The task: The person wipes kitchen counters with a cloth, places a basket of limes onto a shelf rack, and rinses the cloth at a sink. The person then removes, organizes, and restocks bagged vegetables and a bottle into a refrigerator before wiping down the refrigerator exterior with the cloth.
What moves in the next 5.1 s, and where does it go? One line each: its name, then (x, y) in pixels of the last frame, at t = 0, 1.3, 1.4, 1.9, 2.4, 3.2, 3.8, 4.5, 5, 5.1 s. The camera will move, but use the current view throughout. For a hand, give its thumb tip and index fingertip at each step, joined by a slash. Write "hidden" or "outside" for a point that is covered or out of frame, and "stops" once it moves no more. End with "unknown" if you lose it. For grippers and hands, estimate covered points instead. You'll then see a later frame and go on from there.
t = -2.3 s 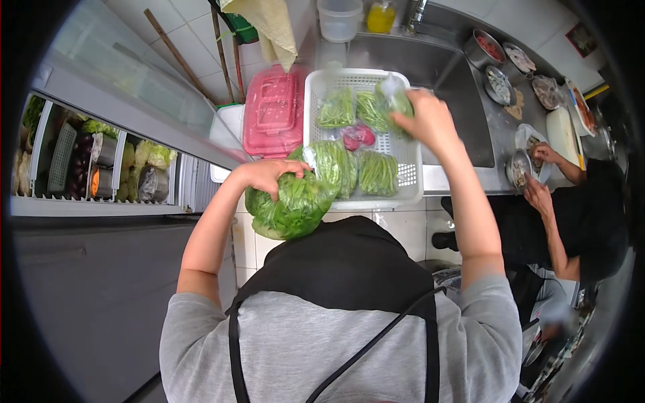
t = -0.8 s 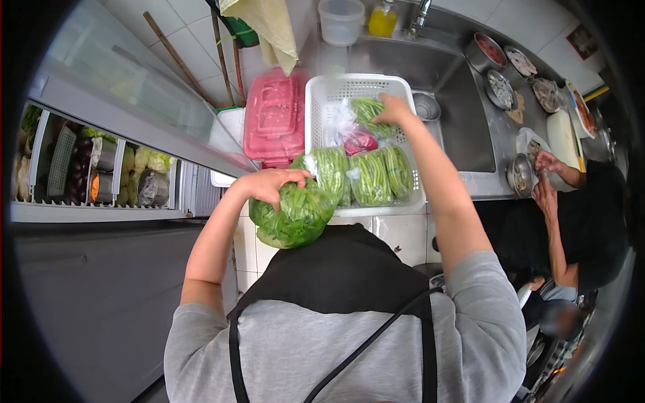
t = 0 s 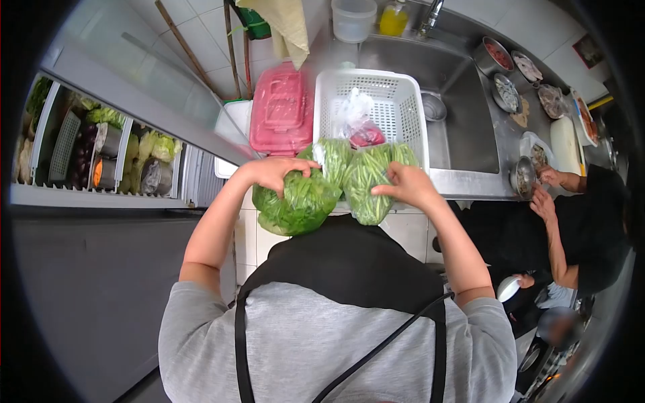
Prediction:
green plastic bag of leafy greens: (295, 201) (264, 183) (244, 193) (289, 185) (280, 95) (275, 99) stops
glass refrigerator door: (146, 76) (146, 76) (146, 76) (146, 76) (146, 76) outside outside stops
left hand: (279, 200)/(303, 178) (230, 222)/(208, 176) (204, 238)/(188, 193) (174, 249)/(179, 242) (162, 207)/(166, 201) unknown
right hand: (376, 190)/(394, 176) (269, 230)/(270, 166) (238, 232)/(234, 185) (272, 176)/(273, 157) (268, 121)/(278, 110) (64, 116)/(69, 112) unknown

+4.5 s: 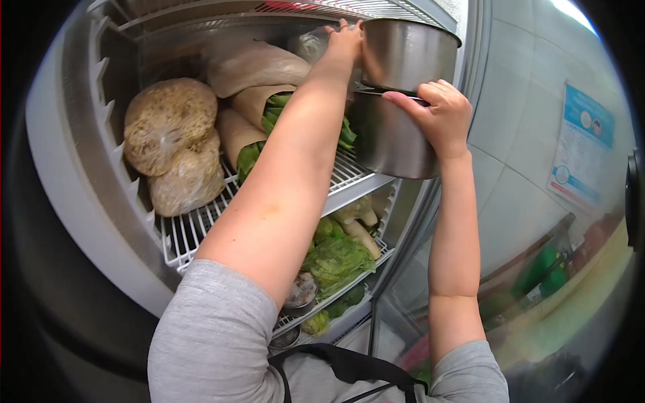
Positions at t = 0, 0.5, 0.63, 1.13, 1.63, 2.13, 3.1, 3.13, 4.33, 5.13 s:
large knotted clear bag of vegetables: (312, 44) (344, 57) (343, 63) (333, 90) (306, 168) outside hidden hidden hidden hidden
stacked pair of steel pots: (405, 98) (419, 97) (420, 97) (417, 94) (414, 91) (411, 94) (404, 101) stops
left hand: (356, 56)/(361, 34) (311, 31)/(316, 17) (307, 21)/(308, 17) unknown

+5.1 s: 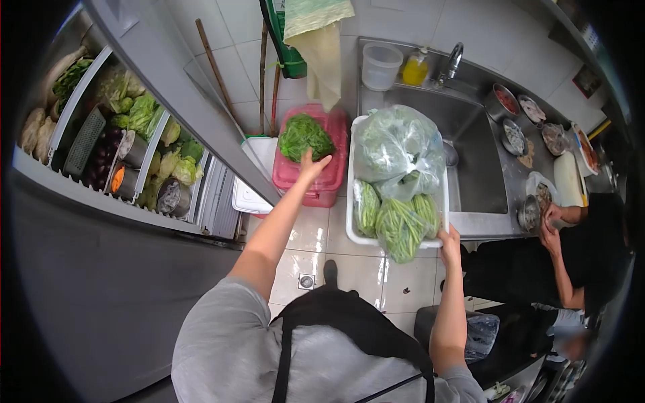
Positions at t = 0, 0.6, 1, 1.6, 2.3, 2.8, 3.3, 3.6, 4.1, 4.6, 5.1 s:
green plastic bag of leafy greens: (305, 139) (307, 132) (376, 107) (406, 177) (386, 193) (386, 193) (386, 193) (386, 193) (386, 193) hidden hidden
white perforated plastic basket: (397, 183) (399, 190) (400, 196) (423, 202) (403, 186) (382, 260) (284, 324) (178, 348) hidden hidden hidden
left hand: (329, 155)/(315, 146) (293, 121)/(294, 121) (347, 68)/(350, 70) (438, 178)/(439, 149) (356, 175)/(363, 169) (332, 259)/(329, 230) (231, 333)/(229, 313) (110, 332)/(112, 313) unknown
right hand: (439, 232)/(437, 219) (439, 234)/(438, 221) (439, 233)/(438, 220) (461, 189)/(460, 172) (438, 234)/(438, 217) (446, 292)/(444, 270) (359, 318)/(344, 300) (251, 317)/(222, 273) unknown

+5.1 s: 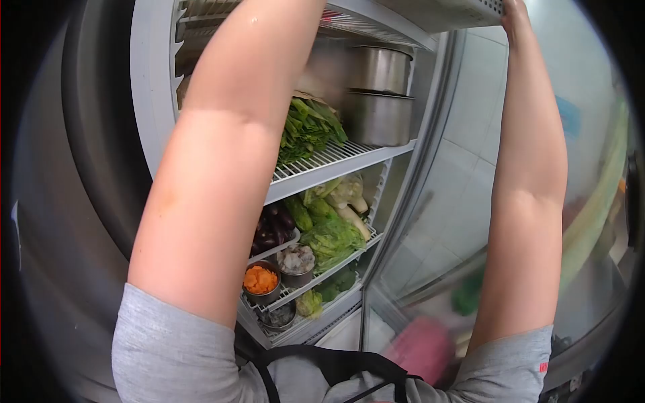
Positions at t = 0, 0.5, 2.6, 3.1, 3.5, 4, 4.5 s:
green plastic bag of leafy greens: hidden hidden (352, 354) outside outside stops

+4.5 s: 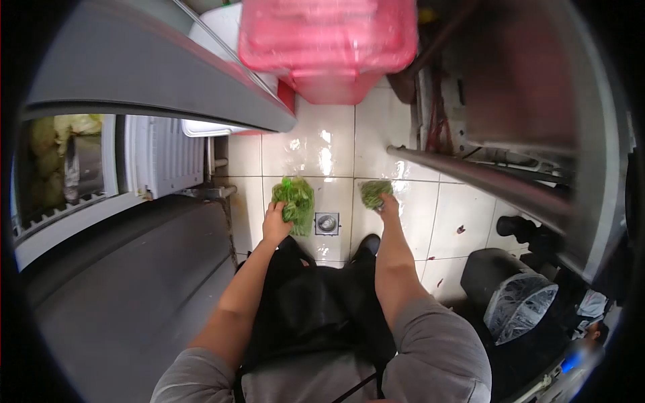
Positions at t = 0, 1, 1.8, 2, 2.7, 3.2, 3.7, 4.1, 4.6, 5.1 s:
green plastic bag of leafy greens: (294, 205) (76, 360) hidden hidden hidden hidden hidden hidden hidden hidden

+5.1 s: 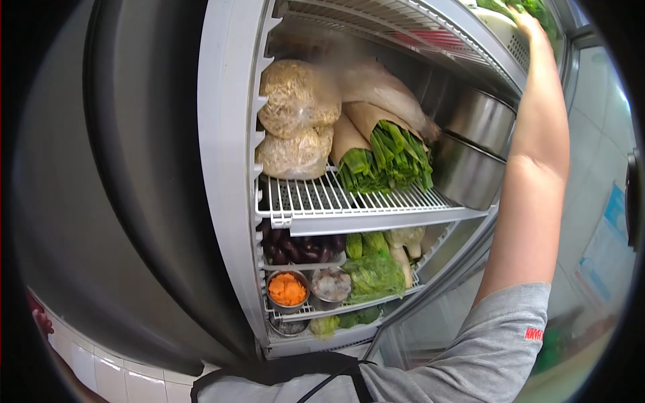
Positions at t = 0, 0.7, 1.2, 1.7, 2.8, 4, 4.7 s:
green plastic bag of leafy greens: (524, 14) (554, 25) (608, 178) (279, 394) (405, 80) (402, 73) (404, 62)
right hand: outside/(523, 4) (588, 56)/(580, 45) unknown

